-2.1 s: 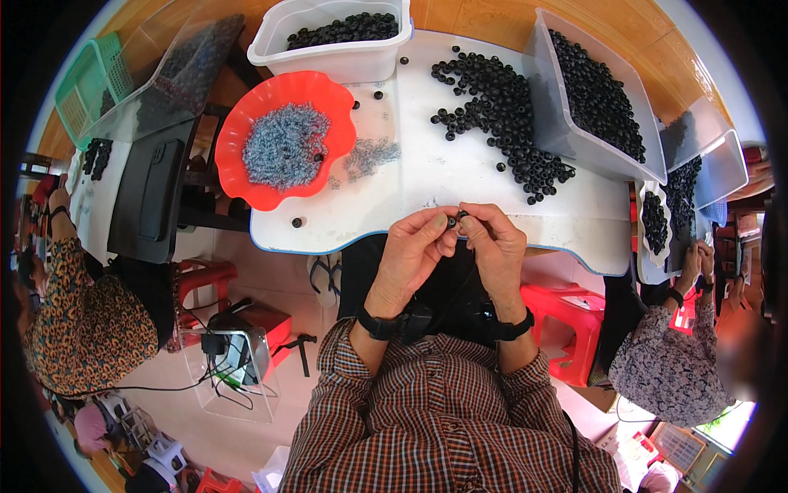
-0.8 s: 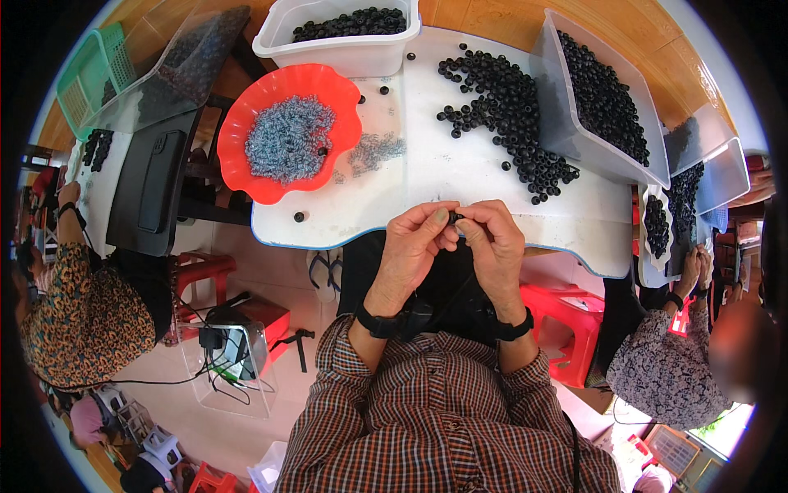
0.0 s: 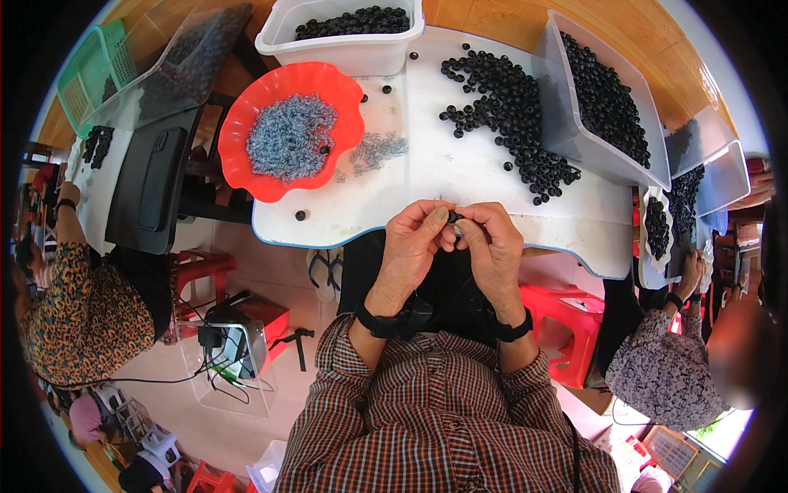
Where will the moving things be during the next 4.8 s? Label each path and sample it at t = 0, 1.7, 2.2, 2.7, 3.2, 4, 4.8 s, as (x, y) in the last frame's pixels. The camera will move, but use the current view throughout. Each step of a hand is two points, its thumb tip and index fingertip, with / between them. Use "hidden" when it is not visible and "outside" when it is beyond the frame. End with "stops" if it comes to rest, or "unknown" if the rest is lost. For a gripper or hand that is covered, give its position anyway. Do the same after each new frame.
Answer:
black plastic cap: (451, 217) (452, 222) (448, 223) (442, 222) (436, 221) (417, 169) hidden
left hand: (439, 211)/(450, 206) (441, 217)/(452, 210) (442, 218)/(447, 208) (450, 224)/(451, 212) (425, 216)/(439, 207) (403, 155)/(419, 161) (439, 156)/(439, 144)
right hand: (462, 223)/(462, 213) (464, 227)/(465, 218) (458, 228)/(458, 219) (456, 234)/(457, 225) (468, 227)/(468, 219) (470, 216)/(469, 208) (474, 212)/(474, 204)

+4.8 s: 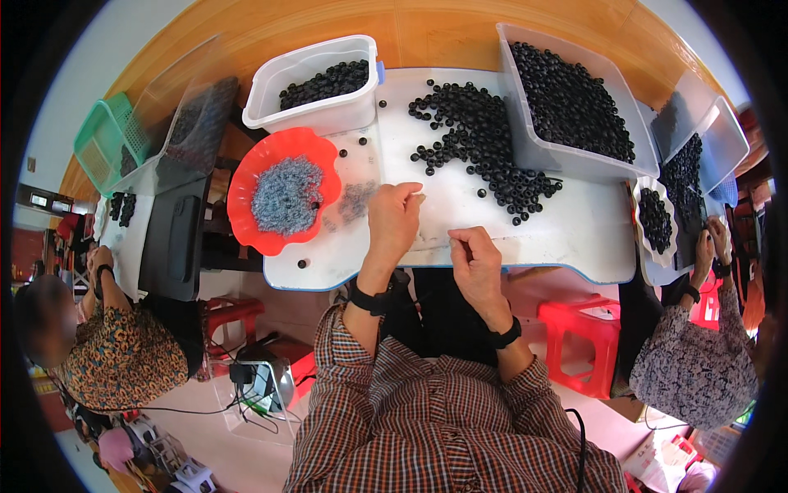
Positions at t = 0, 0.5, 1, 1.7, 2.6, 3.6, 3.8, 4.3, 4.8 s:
black plastic cap: (481, 192) (481, 192) (481, 192) (481, 192) (467, 201) (436, 236) (434, 239) stops
left hand: (419, 195)/(418, 184) (424, 199)/(417, 195) (424, 199)/(417, 197) (473, 220)/(472, 217) (470, 210)/(465, 199) (425, 235)/(437, 223) (423, 238)/(435, 225) (424, 238)/(435, 228) (422, 241)/(436, 232)
right hand: (459, 242)/(457, 235) (457, 243)/(455, 236) (456, 244)/(455, 235) (481, 233)/(479, 226) (488, 231)/(488, 228) (459, 241)/(457, 235) (451, 244)/(451, 238) (444, 245)/(445, 239) (444, 242)/(444, 240)

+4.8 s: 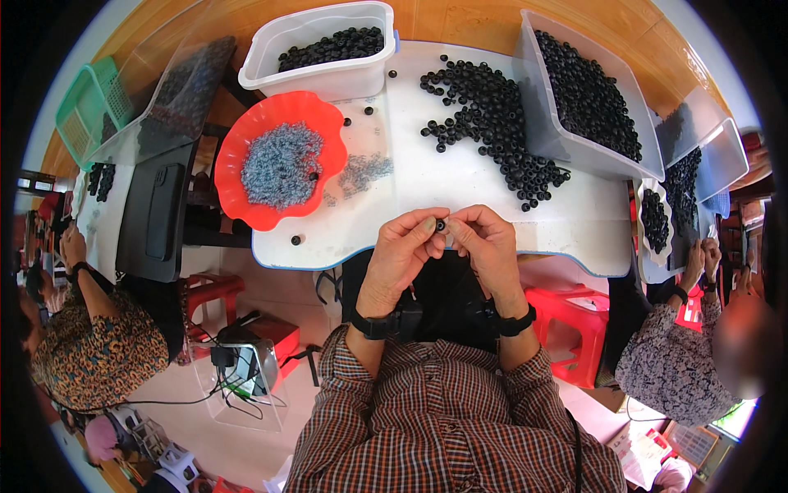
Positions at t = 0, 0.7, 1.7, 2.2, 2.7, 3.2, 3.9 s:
black plastic insert: hidden hidden hidden hidden hidden (467, 183) (459, 202)
right hand: (453, 224)/(452, 222) (482, 172)/(482, 147) (466, 173)/(466, 146) (478, 185)/(481, 163) (473, 170)/(470, 159) (472, 188)/(472, 179) (464, 208)/(464, 196)

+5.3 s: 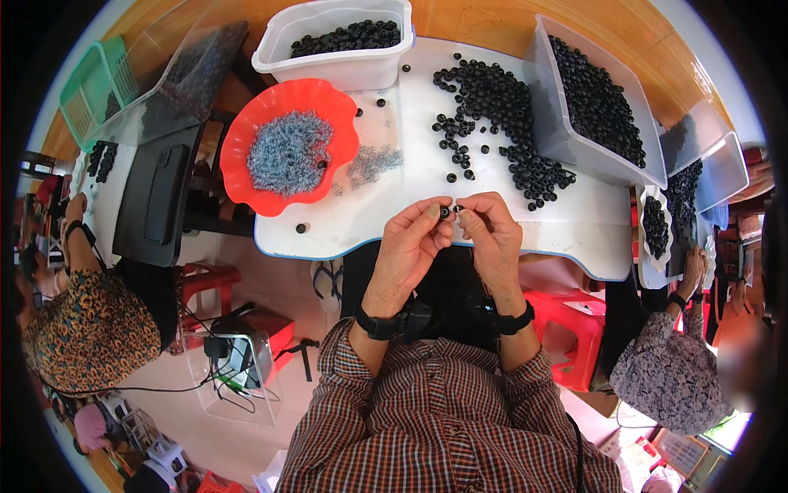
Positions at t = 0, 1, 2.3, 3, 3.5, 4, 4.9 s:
black plastic cap: (445, 212) (447, 216) (448, 221) (447, 224) (439, 223) (430, 222) hidden
left hand: (431, 208)/(447, 199) (434, 213)/(449, 202) (437, 219)/(445, 207) (436, 221)/(442, 206) (439, 228)/(440, 215) (420, 217)/(433, 209) (341, 33)/(356, 39)
right hand: (462, 213)/(461, 207) (460, 219)/(460, 210) (456, 225)/(457, 216) (453, 226)/(455, 219) (447, 236)/(449, 229) (460, 226)/(459, 218) (472, 202)/(471, 192)

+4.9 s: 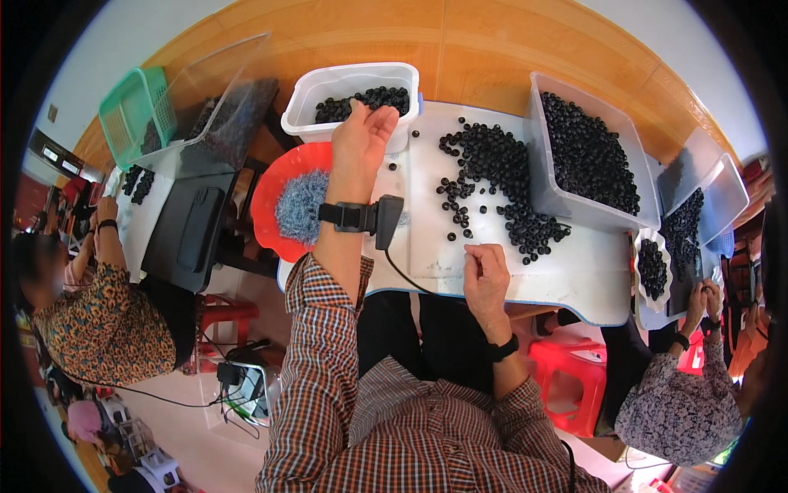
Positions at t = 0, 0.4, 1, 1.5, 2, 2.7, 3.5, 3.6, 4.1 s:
black plastic cap: (467, 233) (467, 233) (469, 232) (457, 264) (435, 256) (403, 266) (384, 269) stops
black plastic insert: hidden hidden hidden hidden (467, 258) (466, 245) stops
left hand: (361, 101)/(374, 107) (404, 201)/(414, 200) (439, 248)/(442, 242) (452, 270)/(460, 257) (427, 254)/(437, 247) (399, 257)/(393, 242) (379, 264)/(386, 260) stops
right hand: (474, 257)/(472, 249) (475, 253)/(478, 243) (471, 240)/(477, 236) (463, 270)/(464, 272) (472, 260)/(473, 261) (471, 251)/(472, 242) (416, 256)/(411, 245) (414, 252)/(407, 236) (429, 236)/(420, 228)

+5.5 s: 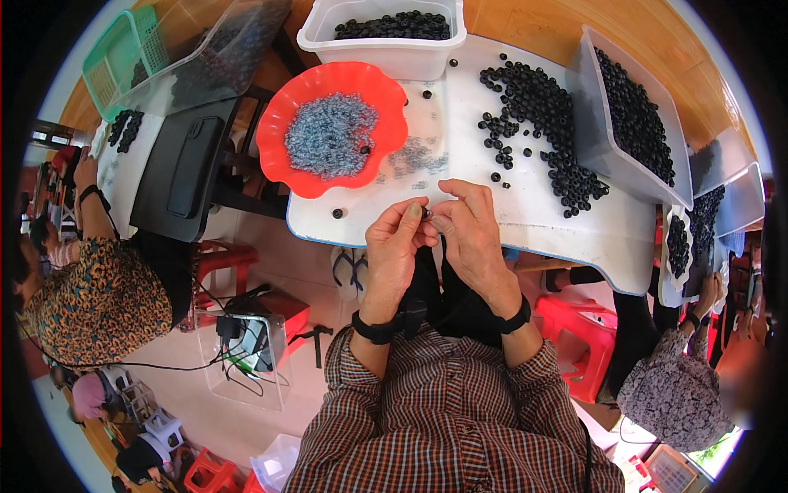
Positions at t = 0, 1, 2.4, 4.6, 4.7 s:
black plastic cap: (426, 213) (455, 227) (462, 220) (481, 219) (481, 220)
black plastic insert: (506, 185) (506, 185) (507, 194) (489, 220) (489, 220)
left hand: (414, 207)/(426, 200) (444, 219)/(459, 217) (452, 212)/(466, 211) (471, 216)/(480, 205) (471, 216)/(480, 205)
right hand: (440, 219)/(444, 211) (463, 230)/(465, 229) (508, 201)/(505, 187) (488, 229)/(489, 214) (488, 229)/(489, 214)

